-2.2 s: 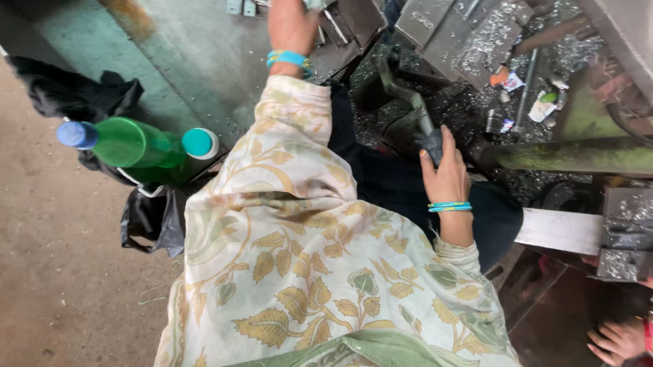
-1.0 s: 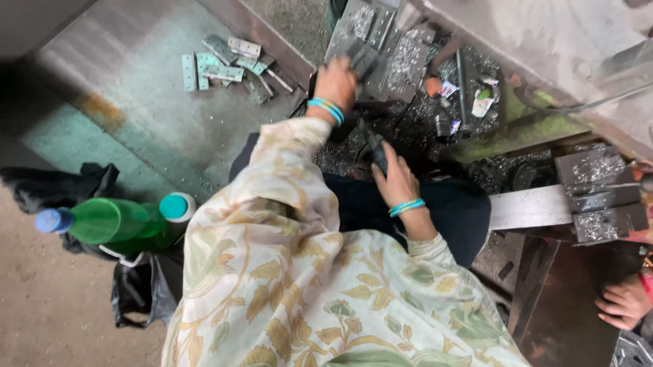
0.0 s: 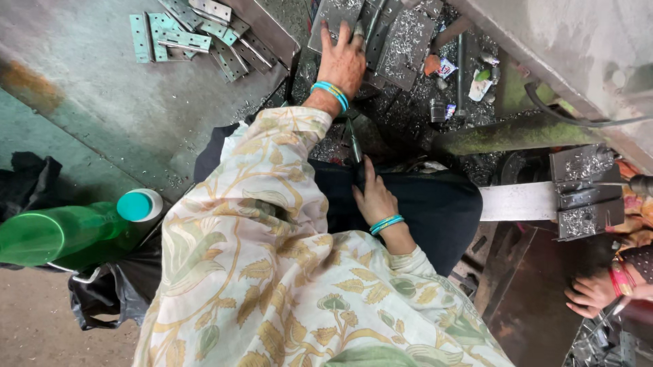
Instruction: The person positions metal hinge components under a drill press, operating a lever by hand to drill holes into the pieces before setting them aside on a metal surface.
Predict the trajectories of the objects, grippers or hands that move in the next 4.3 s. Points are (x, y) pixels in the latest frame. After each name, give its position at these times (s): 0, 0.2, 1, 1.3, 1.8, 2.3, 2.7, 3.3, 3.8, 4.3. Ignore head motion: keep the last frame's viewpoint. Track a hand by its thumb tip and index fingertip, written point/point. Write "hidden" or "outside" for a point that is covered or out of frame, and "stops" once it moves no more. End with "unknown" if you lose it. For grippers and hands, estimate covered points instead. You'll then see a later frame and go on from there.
bent metal lever with dark grip: (356, 155) (365, 136) (361, 131) (352, 147) (359, 136) (362, 133) (352, 154) (347, 157) (350, 149) (353, 144)
steel butt hinge: (371, 33) (372, 31) (369, 30) (367, 27) (369, 24) (369, 21) (377, 17) (378, 11) (381, 3) (371, 10)
left hand: (356, 65)/(354, 53) (357, 63)/(354, 55) (355, 64)/(351, 56) (358, 60)/(353, 45) (358, 59)/(355, 45) (358, 51)/(356, 42) (361, 45)/(362, 29) (360, 41)/(359, 32) (368, 37)/(366, 22) (359, 44)/(355, 31)
right hand: (353, 188)/(368, 155) (365, 168)/(379, 136) (365, 162)/(375, 130) (350, 181)/(361, 147) (361, 170)/(371, 140) (367, 169)/(378, 130) (351, 197)/(362, 160) (346, 200)/(358, 162) (351, 194)/(362, 156) (354, 182)/(364, 145)

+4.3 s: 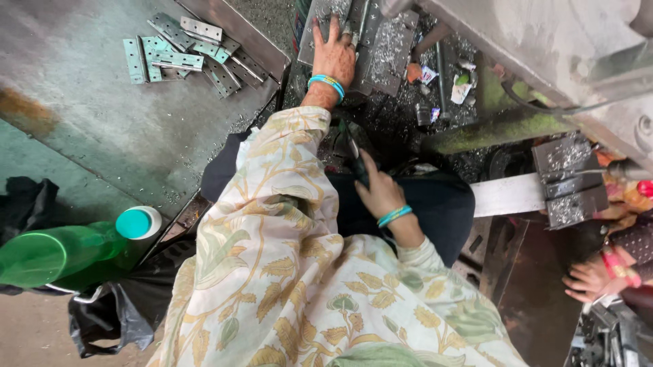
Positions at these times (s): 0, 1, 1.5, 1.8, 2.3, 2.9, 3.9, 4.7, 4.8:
bent metal lever with dark grip: (354, 149) (354, 145) (354, 147) (354, 143) (355, 142) (354, 147) (344, 163) (349, 150) (352, 142)
steel butt hinge: (362, 22) (350, 54) (348, 59) (350, 56) (350, 65) (387, 84) (353, 46) (357, 27) (360, 21)
left hand: (353, 54)/(349, 42) (338, 89)/(337, 79) (332, 91)/(331, 83) (337, 91)/(338, 74) (340, 95)/(339, 80) (362, 77)/(360, 70) (343, 73)/(340, 63) (343, 59)/(342, 51) (346, 49)/(346, 39)
right hand: (357, 185)/(364, 149) (356, 180)/(365, 144) (355, 182)/(363, 146) (356, 179)/(364, 143) (356, 177)/(366, 140) (398, 96)/(406, 78) (344, 194)/(361, 167) (350, 184)/(363, 154) (358, 181)/(371, 151)

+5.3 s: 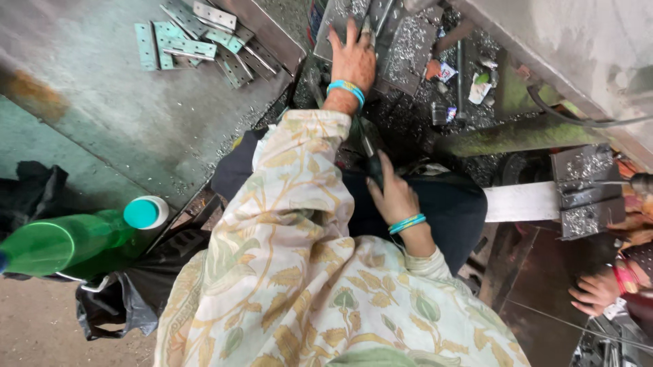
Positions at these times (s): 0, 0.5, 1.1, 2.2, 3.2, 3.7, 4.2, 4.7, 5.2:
bent metal lever with dark grip: (368, 147) (358, 159) (344, 135) (356, 132) (364, 136) (350, 153) (356, 153) (360, 144) (359, 141)
steel butt hinge: (382, 20) (379, 14) (253, 69) stops
steel butt hinge: hidden hidden hidden (212, 88) (365, 47) (365, 37) (367, 28) (371, 25) (374, 18)
left hand: (369, 58)/(365, 47) (377, 47)/(367, 28) (229, 81)/(212, 65) (210, 100)/(177, 82) (351, 72)/(351, 60) (357, 69)/(354, 57) (359, 61)/(356, 52) (359, 52)/(358, 42) (361, 56)/(359, 44)
right hand: (369, 186)/(384, 154) (357, 196)/(370, 162) (366, 177)/(374, 148) (368, 172)/(379, 143) (365, 170)/(379, 139) (347, 195)/(361, 161) (355, 191)/(368, 157) (365, 179)/(377, 145) (362, 181)/(375, 145)

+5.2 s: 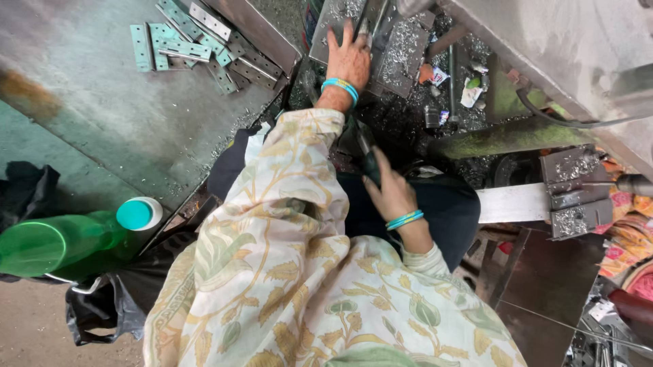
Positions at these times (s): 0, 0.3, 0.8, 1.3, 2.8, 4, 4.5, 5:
bent metal lever with dark grip: (364, 143) (349, 161) (361, 148) (362, 148) (360, 150) (364, 142) (361, 158) (358, 146)
steel butt hinge: (377, 22) (379, 19) (369, 41) (360, 63) (365, 48) (369, 39) (374, 40) (372, 28)
left hand: (364, 59)/(362, 48) (369, 47)/(368, 28) (356, 75)/(354, 63) (348, 93)/(350, 78) (360, 71)/(356, 63) (358, 70)/(355, 58) (357, 49)/(351, 19) (360, 57)/(356, 50)
right hand: (367, 182)/(379, 147) (345, 202)/(358, 167) (363, 184)/(373, 150) (364, 180)/(375, 149) (359, 183)/(373, 153) (368, 182)/(371, 153) (362, 197)/(361, 165) (362, 189)/(362, 157)

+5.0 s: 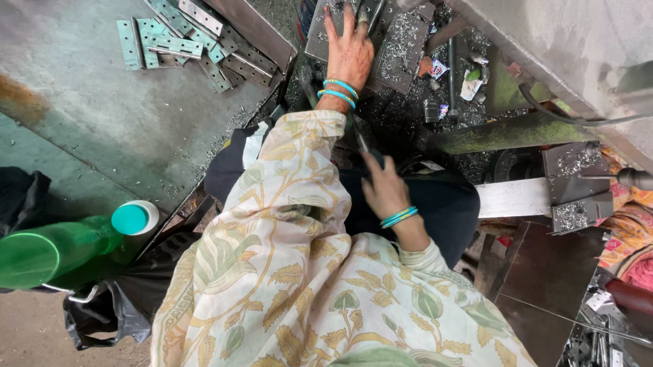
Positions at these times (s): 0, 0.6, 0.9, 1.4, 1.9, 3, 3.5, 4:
bent metal lever with dark grip: (361, 141) (363, 138) (356, 158) (353, 157) (357, 127) (350, 118) (360, 122) (375, 134)
steel butt hinge: (374, 18) (374, 22) (378, 26) (382, 15) (276, 33) (249, 63) stops
steel butt hinge: hidden hidden hidden hidden hidden (196, 95) (189, 101) (180, 108)
steel butt hinge: hidden hidden hidden hidden hidden hidden (202, 64) (367, 45)
left hand: (363, 49)/(358, 42) (367, 57)/(359, 43) (366, 55)/(362, 35) (369, 47)/(367, 27) (268, 32)/(263, 31) (195, 120)/(163, 99) (208, 85)/(202, 59) (366, 90)/(386, 75)
right hand: (364, 184)/(365, 153) (367, 183)/(366, 152) (355, 200)/(351, 172) (355, 196)/(355, 171) (372, 162)/(374, 133) (370, 158)/(368, 130) (370, 162)/(372, 134) (372, 165)/(373, 136)

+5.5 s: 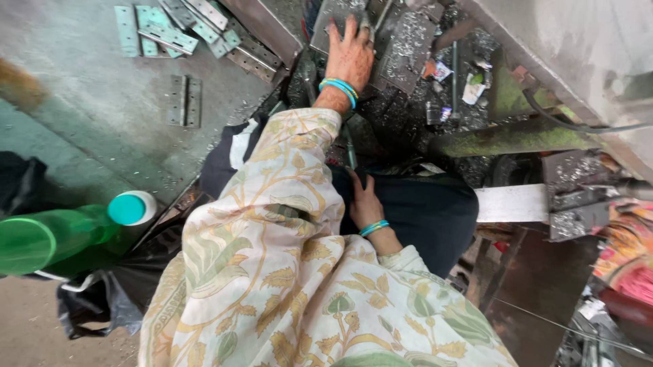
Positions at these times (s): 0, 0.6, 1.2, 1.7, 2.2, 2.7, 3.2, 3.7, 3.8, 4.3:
bent metal lever with dark grip: (352, 156) (361, 146) (350, 148) (350, 155) (359, 137) (360, 136) (366, 135) (366, 135) (366, 135) (358, 135)
steel butt hinge: (381, 20) (381, 15) (376, 9) (379, 7) (371, 28) (362, 57) (389, 67) (368, 47) (367, 49) (368, 37)
left hand: (364, 52)/(365, 33) (366, 42)/(367, 28) (366, 42)/(365, 24) (372, 36)/(368, 22) (359, 66)/(353, 55) (345, 85)/(347, 69) (355, 68)/(359, 57) (362, 64)/(354, 43) (363, 81)/(354, 58) (357, 68)/(355, 58)
right hand: (355, 202)/(351, 168) (363, 187)/(360, 157) (355, 194)/(347, 162) (347, 191)/(344, 165) (361, 175)/(362, 147) (361, 175)/(367, 141) (398, 109)/(419, 82) (372, 89)/(370, 67) (372, 92)/(370, 71) (355, 166)/(365, 132)

